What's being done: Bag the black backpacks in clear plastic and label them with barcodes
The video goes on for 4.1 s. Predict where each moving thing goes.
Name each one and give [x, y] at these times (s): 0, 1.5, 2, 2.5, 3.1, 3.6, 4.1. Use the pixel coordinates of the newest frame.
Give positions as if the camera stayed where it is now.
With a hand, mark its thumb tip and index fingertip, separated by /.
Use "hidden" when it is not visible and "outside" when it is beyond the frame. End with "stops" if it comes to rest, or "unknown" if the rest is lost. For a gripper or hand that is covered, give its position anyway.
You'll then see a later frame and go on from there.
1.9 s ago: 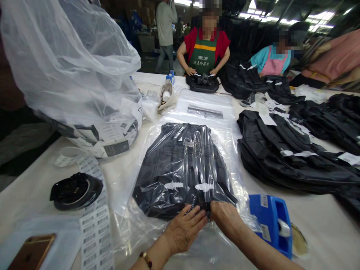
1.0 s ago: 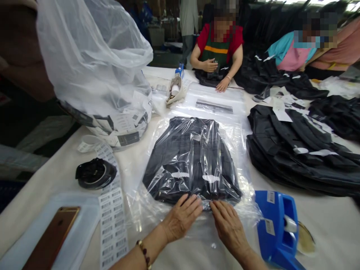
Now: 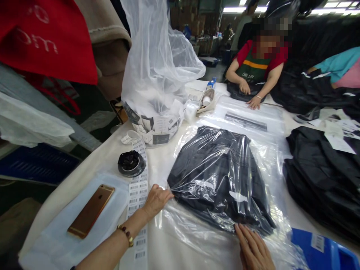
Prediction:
black backpack in clear plastic bag: [220, 178] hidden hidden [215, 176] [213, 175] [211, 174] [215, 175]
piece of clear tape: hidden outside outside [213, 249] [181, 199] hidden hidden
right hand: [245, 248]/[237, 229] outside outside [214, 254]/[214, 260] [185, 199]/[186, 201] [187, 197]/[191, 188] [225, 227]/[218, 210]

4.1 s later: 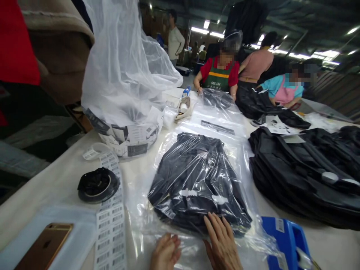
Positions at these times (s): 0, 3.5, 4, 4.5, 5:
black backpack in clear plastic bag: [198, 184] [196, 193] [199, 203] stops
strip of barcode labels: [111, 221] [122, 236] [120, 240] [116, 241] [108, 246]
left hand: [173, 243]/[169, 237] outside outside outside outside
right hand: [212, 237]/[205, 220] outside outside outside outside

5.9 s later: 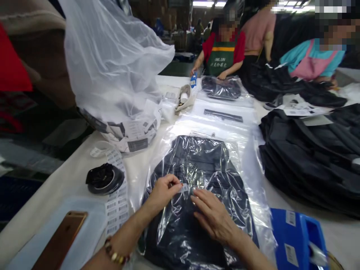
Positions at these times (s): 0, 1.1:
barcode sticker: [184, 188] [197, 162]
left hand: [181, 184]/[180, 188] [196, 161]/[194, 162]
right hand: [198, 216]/[189, 200] [189, 215]/[184, 195]

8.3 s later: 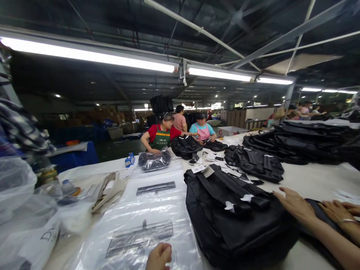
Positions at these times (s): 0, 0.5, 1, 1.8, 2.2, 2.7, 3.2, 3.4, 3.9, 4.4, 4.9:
black backpack: [236, 204] [240, 209] [239, 212] outside outside outside outside outside outside stops
backpack hang tags: [204, 170] [206, 169] [204, 170] [152, 178] [94, 255] outside outside outside outside outside outside
left hand: [174, 240]/[173, 246] [191, 201]/[191, 211] [197, 200]/[193, 199] [104, 258]/[102, 244] outside unknown
right hand: [275, 189]/[276, 191] [258, 179]/[265, 187] [252, 188]/[258, 185] [220, 223]/[235, 221] outside outside unknown

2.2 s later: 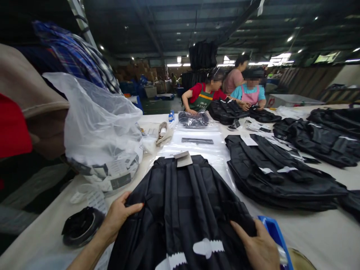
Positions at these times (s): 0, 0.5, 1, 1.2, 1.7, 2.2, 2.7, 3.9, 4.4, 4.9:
black backpack: [186, 225] [181, 237] [181, 225] [181, 216] [180, 211] [180, 211] [180, 211] [180, 211] [180, 218] [180, 218]
backpack hang tags: [183, 158] [174, 182] [179, 183] [180, 182] [181, 181] [177, 187] [178, 189] [179, 186] [180, 189] [180, 190]
left hand: [144, 204]/[140, 195] [140, 235]/[134, 225] [156, 201]/[157, 191] [166, 184]/[173, 175] [175, 181]/[180, 174] [178, 187]/[180, 189] [176, 191]/[180, 193] [177, 187]/[177, 186] [178, 195]/[176, 188] [173, 194]/[169, 184]
right hand: [234, 220]/[242, 222] [226, 245]/[232, 252] unknown

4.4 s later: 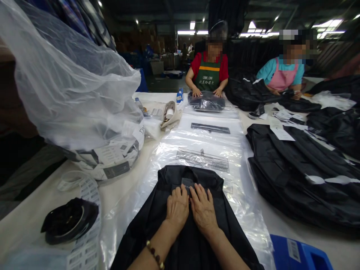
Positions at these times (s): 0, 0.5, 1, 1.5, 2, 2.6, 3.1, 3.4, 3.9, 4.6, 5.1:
black backpack: [188, 229] [188, 229] [187, 228] [189, 230] [188, 229] [188, 224] [189, 225] [190, 226] [189, 230] [183, 219] [183, 219]
backpack hang tags: [188, 188] [187, 189] [186, 187] [187, 200] [188, 203] [187, 200] [187, 200] [187, 200] [190, 200] [195, 203] [195, 203]
left hand: [186, 195]/[184, 185] [179, 193]/[175, 179] [185, 184]/[180, 182] [185, 193]/[184, 192] [187, 192]/[186, 193] [179, 176]/[182, 169] [182, 171]/[186, 169] [180, 171]/[182, 166] [185, 196]/[186, 187] [187, 199]/[193, 183] [185, 200]/[189, 188]
right hand: [193, 199]/[189, 188] [191, 191]/[195, 179] [197, 188]/[196, 178] [201, 208]/[207, 187] [196, 198]/[197, 187] [189, 179]/[186, 168] [193, 177]/[191, 174] [195, 180]/[193, 178] [198, 193]/[198, 185] [201, 203]/[199, 190] [240, 245]/[235, 223]

